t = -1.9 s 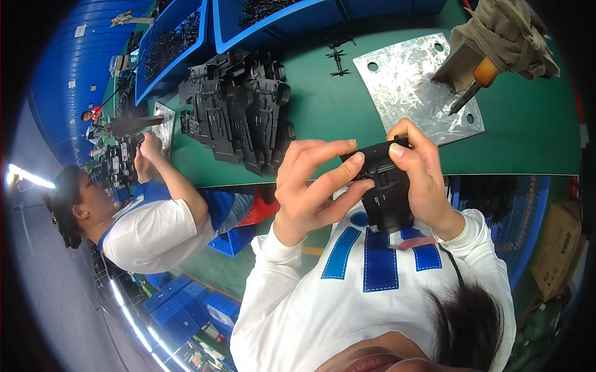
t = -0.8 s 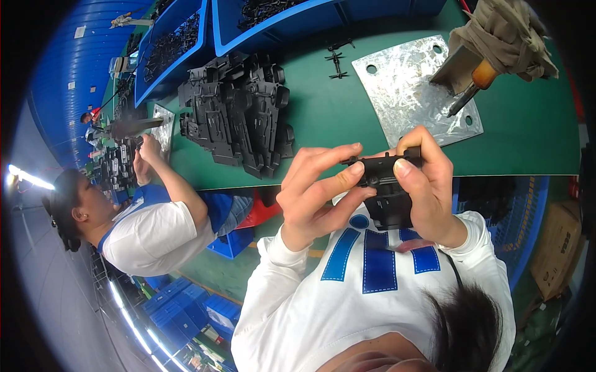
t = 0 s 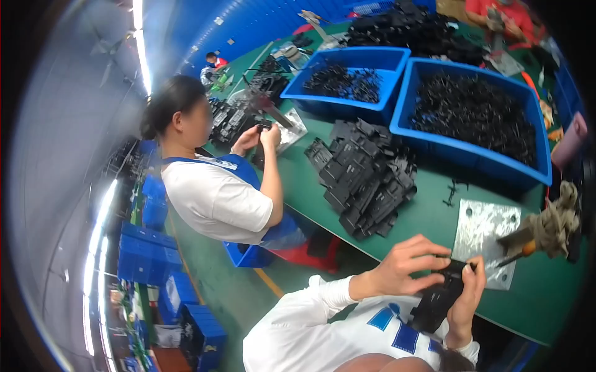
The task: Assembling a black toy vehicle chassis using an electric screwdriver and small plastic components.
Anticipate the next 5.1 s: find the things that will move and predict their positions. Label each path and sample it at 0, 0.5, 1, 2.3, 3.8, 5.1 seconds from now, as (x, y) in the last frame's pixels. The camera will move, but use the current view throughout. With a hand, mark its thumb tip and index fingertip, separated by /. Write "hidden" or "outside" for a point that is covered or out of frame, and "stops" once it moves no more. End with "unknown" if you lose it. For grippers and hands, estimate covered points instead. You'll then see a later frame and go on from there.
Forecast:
black toy vehicle chassis: (440, 296) (437, 279) (435, 261) (448, 270) (479, 302) (473, 305)
left hand: (438, 278)/(443, 261) (429, 269)/(440, 254) (426, 253)/(430, 240) (435, 249)/(449, 251) (472, 259)/(473, 245) (472, 253)/(477, 259)
right hand: (467, 266)/(464, 273) (453, 261)/(456, 262) (429, 272)/(441, 246) (444, 279)/(450, 253) (494, 278)/(483, 265) (492, 282)/(483, 266)

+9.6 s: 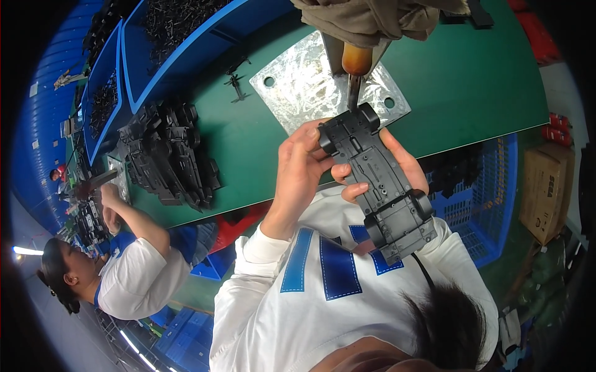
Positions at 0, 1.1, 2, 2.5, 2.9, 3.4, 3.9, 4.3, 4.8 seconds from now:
black toy vehicle chassis: (375, 179) (390, 171) (401, 160) (401, 170) (390, 170) stops
left hand: (312, 130)/(335, 124) (337, 114)/(346, 114) (343, 111)/(351, 111) (346, 117)/(351, 118) (335, 115)/(341, 116) (337, 116)/(342, 119) (338, 116)/(343, 118) (337, 117)/(342, 120) (335, 113)/(345, 119)
right hand: (382, 127)/(343, 127) (406, 122)/(366, 117) (407, 115)/(371, 116) (409, 122)/(371, 117) (403, 122)/(363, 118) stops

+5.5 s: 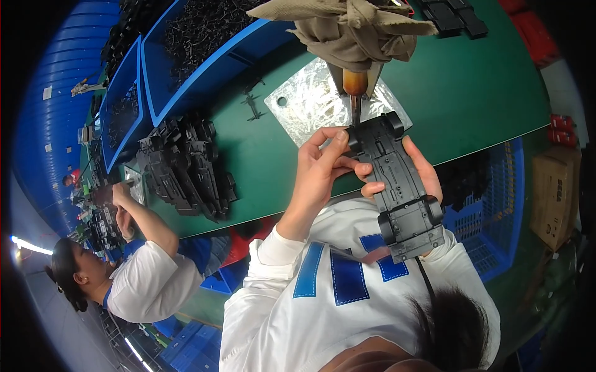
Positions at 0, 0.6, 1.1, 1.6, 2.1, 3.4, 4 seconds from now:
black toy vehicle chassis: (395, 182) (394, 182) (388, 177) (385, 168) stops
left hand: (340, 129)/(349, 138) (341, 130)/(349, 138) (337, 128)/(345, 131) (333, 121)/(343, 122) (331, 117)/(341, 122) (329, 116)/(340, 118) (329, 115)/(340, 117)
right hand: (405, 137)/(366, 135) (402, 137)/(366, 136) (396, 133)/(361, 132) (394, 125)/(356, 124) (392, 121)/(356, 117) stops

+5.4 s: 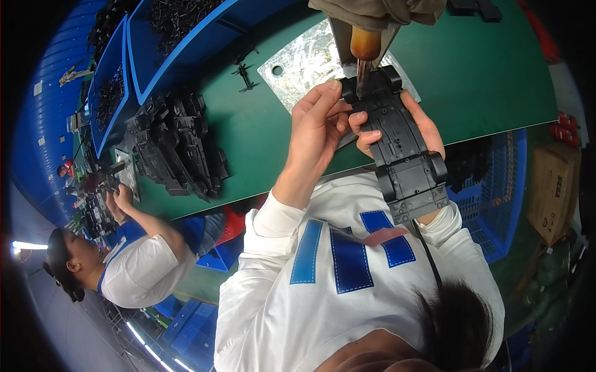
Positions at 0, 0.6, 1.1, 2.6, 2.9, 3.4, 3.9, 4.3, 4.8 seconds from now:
black toy vehicle chassis: (394, 140) (377, 152) (372, 153) (365, 152) stops
left hand: (331, 84)/(341, 88) (324, 97)/(332, 99) (318, 98)/(330, 99) (302, 98)/(318, 99) stops
right hand: (403, 93)/(363, 87) (390, 105)/(343, 108) (386, 111)/(349, 118) (381, 109)/(342, 114) (381, 109)/(341, 116) unknown

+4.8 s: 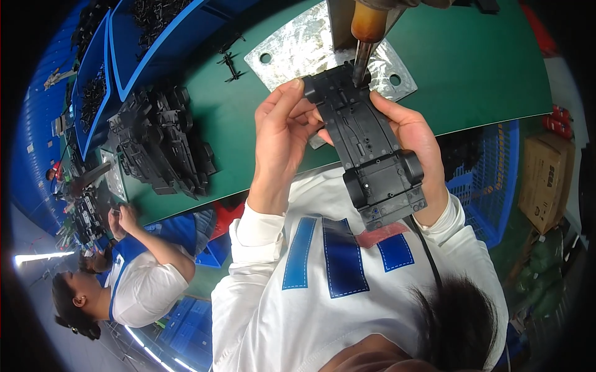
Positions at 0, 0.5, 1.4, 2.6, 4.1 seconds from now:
black toy vehicle chassis: (362, 141) (363, 143) (362, 143) (243, 296) (207, 315)
left hand: (292, 84)/(309, 85) (295, 82)/(310, 87) (293, 81)/(307, 91) (206, 330)/(173, 279) (193, 325)/(169, 302)

